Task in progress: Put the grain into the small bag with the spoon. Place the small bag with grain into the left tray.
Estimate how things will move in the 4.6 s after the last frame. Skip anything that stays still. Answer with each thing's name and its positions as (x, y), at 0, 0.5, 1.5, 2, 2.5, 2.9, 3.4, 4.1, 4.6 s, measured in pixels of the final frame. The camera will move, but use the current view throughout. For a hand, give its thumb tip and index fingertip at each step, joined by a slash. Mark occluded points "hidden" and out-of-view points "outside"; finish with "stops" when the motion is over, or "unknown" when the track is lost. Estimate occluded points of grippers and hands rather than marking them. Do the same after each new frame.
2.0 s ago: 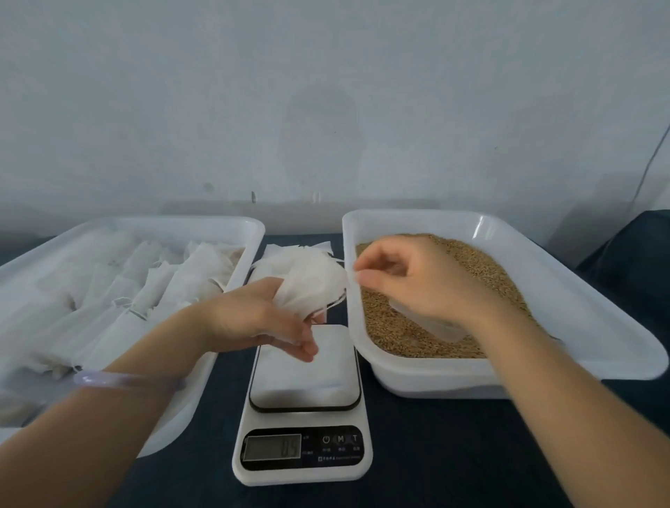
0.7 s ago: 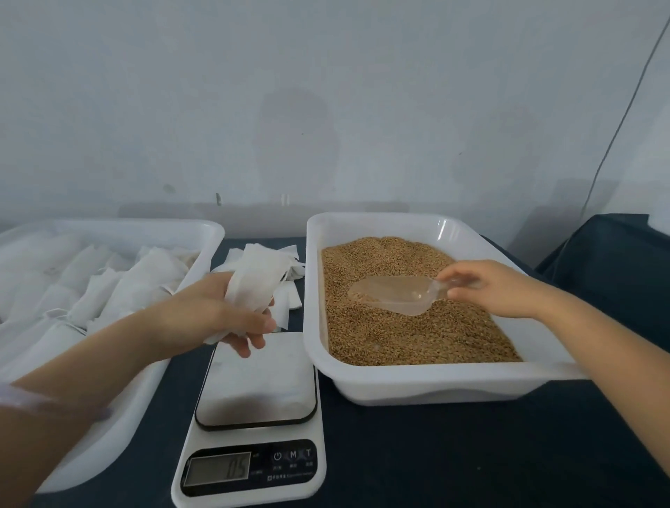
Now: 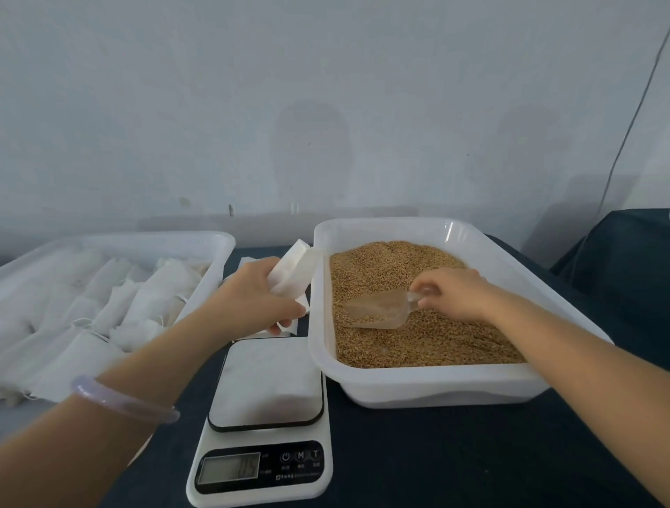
clear plastic scoop: (389, 309) (444, 265) (456, 219) (453, 208) (427, 329) (421, 330) (412, 330) stops
small white drawstring bag: (291, 274) (351, 269) (377, 283) (372, 277) (311, 268) (264, 287) (256, 345) (265, 361) (265, 360)
left hand: (302, 306)/(296, 288) (354, 298)/(353, 278) (371, 301)/(365, 285) (380, 299)/(364, 279) (314, 234)/(349, 243) (268, 256)/(306, 238) (252, 338)/(236, 350) (259, 359)/(246, 362) (267, 355)/(258, 354)
right hand: (413, 300)/(404, 292) (484, 270)/(469, 254) (502, 183)/(475, 173) (500, 178)/(477, 163) (448, 326)/(444, 312) (259, 298)/(261, 285) (258, 350)/(294, 328) (258, 361)/(273, 353) (267, 354)/(288, 350)

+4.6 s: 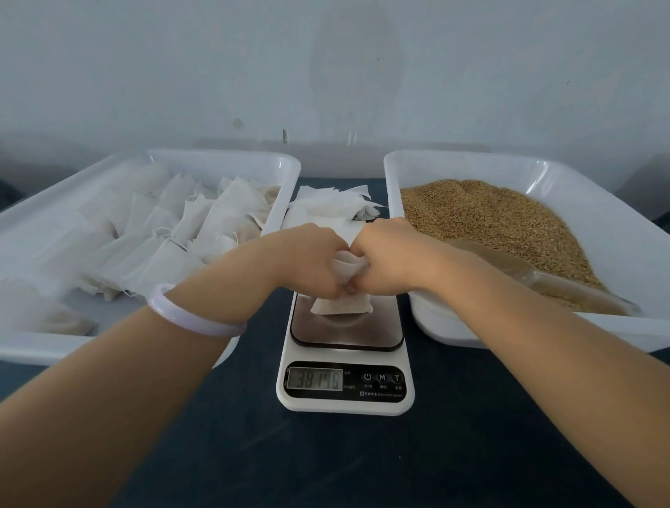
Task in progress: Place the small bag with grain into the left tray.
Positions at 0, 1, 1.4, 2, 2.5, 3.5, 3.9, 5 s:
small white drawstring bag: (343, 285) (343, 280) (344, 278) (342, 275) (340, 253) (155, 301) (158, 297) (175, 256)
left hand: (343, 280)/(335, 278) (350, 266)/(354, 244) (346, 266)/(352, 243) (339, 257)/(350, 236) (341, 248)/(324, 249) (195, 289)/(206, 283) (188, 263)/(171, 248) (335, 208)/(327, 196)
right hand: (345, 279)/(370, 277) (333, 283)/(336, 234) (330, 283)/(334, 234) (346, 270)/(342, 238) (338, 229)/(344, 233) (188, 284)/(223, 287) (212, 264)/(204, 267) (344, 263)/(341, 263)

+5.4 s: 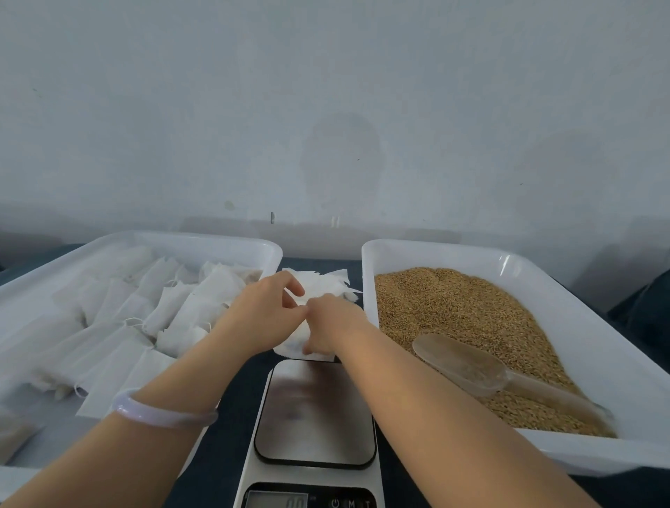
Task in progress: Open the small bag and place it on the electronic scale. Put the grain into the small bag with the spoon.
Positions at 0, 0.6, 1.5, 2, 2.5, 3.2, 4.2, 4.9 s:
clear plastic scoop: (479, 370) (479, 370) (479, 370) (479, 370) (479, 370) (475, 367) (448, 336) (465, 347)
small white drawstring bag: (299, 335) (328, 310) (324, 300) (317, 350) (309, 329) (312, 327) (308, 323) (308, 322)
left hand: (304, 302)/(304, 292) (343, 302)/(309, 265) (314, 289)/(314, 299) (331, 325)/(299, 328) (332, 345)/(345, 330) (344, 349)/(343, 333) (341, 315)/(340, 317) (343, 329)/(336, 313)
right hand: (304, 339)/(308, 321) (325, 300)/(330, 313) (340, 300)/(340, 286) (319, 321)/(305, 308) (322, 310)/(349, 324) (479, 367)/(475, 350) (476, 338)/(466, 329) (498, 345)/(486, 330)

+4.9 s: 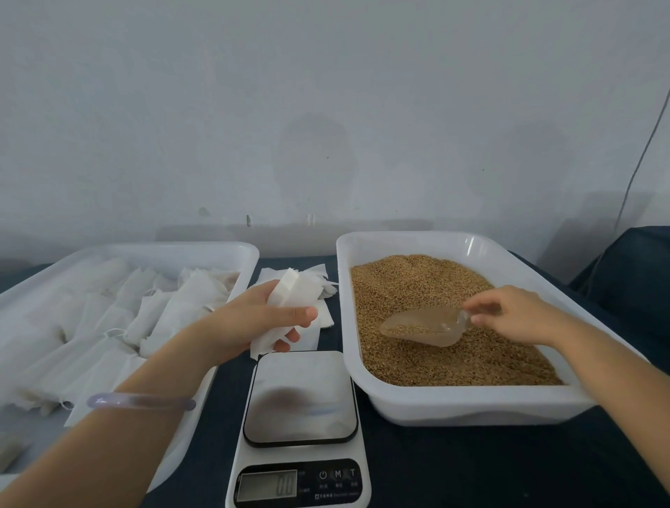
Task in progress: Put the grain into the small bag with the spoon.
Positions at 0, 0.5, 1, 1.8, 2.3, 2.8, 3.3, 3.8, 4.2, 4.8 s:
clear plastic scoop: (438, 326) (440, 329) (456, 282) (476, 268) (466, 258) (465, 246) (467, 311) (454, 302) (471, 252) (460, 247)
small white drawstring bag: (284, 313) (286, 314) (403, 291) (400, 307) (401, 312) (399, 310) (388, 300) (391, 300) (396, 304) (397, 307)
left hand: (317, 316)/(311, 303) (318, 323)/(309, 297) (434, 309)/(405, 277) (428, 319)/(397, 289) (426, 320)/(395, 300) (415, 317)/(395, 294) (401, 301)/(384, 280) (405, 301)/(385, 283) (409, 305)/(388, 286) (414, 306)/(390, 284)
right hand: (465, 319)/(454, 307) (468, 325)/(454, 312) (477, 286)/(467, 272) (505, 250)/(490, 238) (493, 230)/(478, 215) (493, 217)/(477, 198) (481, 291)/(470, 275) (473, 295)/(465, 284) (505, 239)/(493, 226) (494, 222)/(480, 205)

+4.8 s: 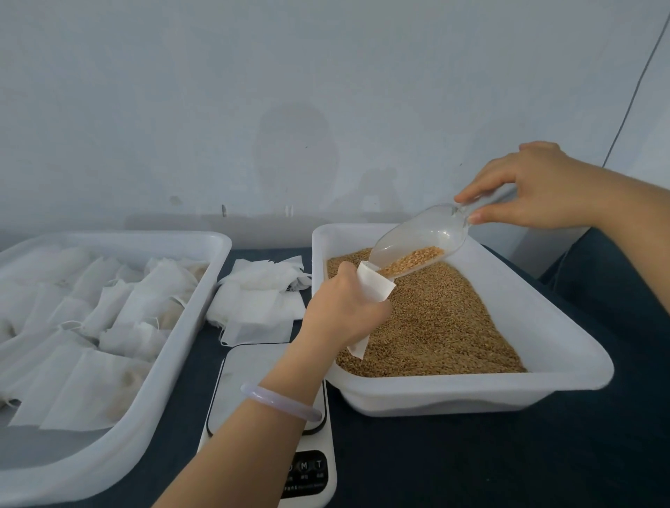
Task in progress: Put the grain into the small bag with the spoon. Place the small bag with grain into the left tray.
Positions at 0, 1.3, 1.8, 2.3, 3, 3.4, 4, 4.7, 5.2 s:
clear plastic scoop: (429, 237) (417, 334) (377, 351) stops
small white drawstring bag: (368, 297) (327, 273) (261, 305) (263, 352) (268, 361) (266, 354) stops
left hand: (385, 297)/(362, 275) (340, 255)/(358, 252) (267, 294)/(277, 274) (247, 348)/(231, 352) (253, 365)/(241, 361) (253, 360)/(252, 344) (263, 347)/(270, 326) (259, 346)/(270, 326) (259, 347)/(268, 314)
right hand: (463, 213)/(451, 195) (418, 315)/(414, 297) (250, 313)/(250, 299) (269, 365)/(299, 351) (270, 367)/(281, 350) (256, 375)/(287, 344) (246, 374)/(263, 339) (250, 369)/(264, 338) (251, 352)/(262, 321)

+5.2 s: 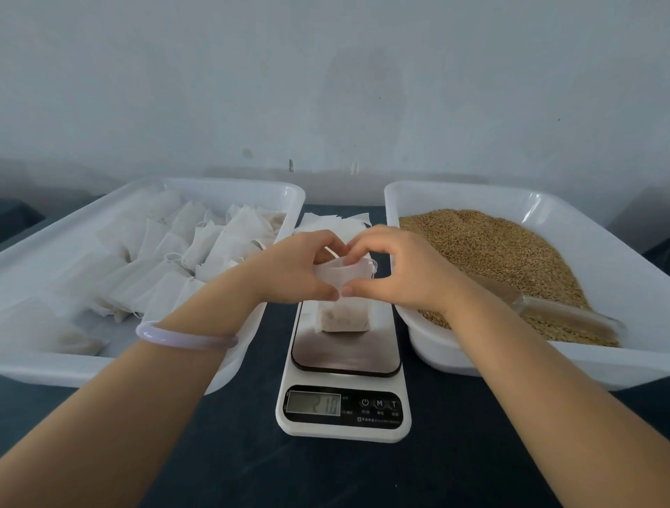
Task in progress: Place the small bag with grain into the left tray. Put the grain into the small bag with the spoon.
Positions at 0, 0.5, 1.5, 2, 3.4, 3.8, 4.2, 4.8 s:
clear plastic scoop: (505, 295) (505, 295) (517, 292) (586, 228) (537, 146) (483, 300) stops
small white drawstring bag: (344, 295) (343, 244) (410, 225) (435, 230) (429, 218) (367, 232) (343, 237) (341, 300)
left hand: (340, 291)/(349, 260) (367, 291)/(385, 252) (406, 265)/(416, 234) (415, 251)/(427, 225) (442, 243)/(424, 223) (383, 206)/(408, 226) (356, 210)/(380, 234) (349, 292)/(335, 287)
right hand: (336, 293)/(345, 266) (346, 225)/(354, 224) (566, 281)/(545, 274) (653, 229)/(632, 216) (624, 115)/(587, 108) (520, 306)/(510, 294) (358, 267)/(350, 242) (351, 304)/(369, 292)

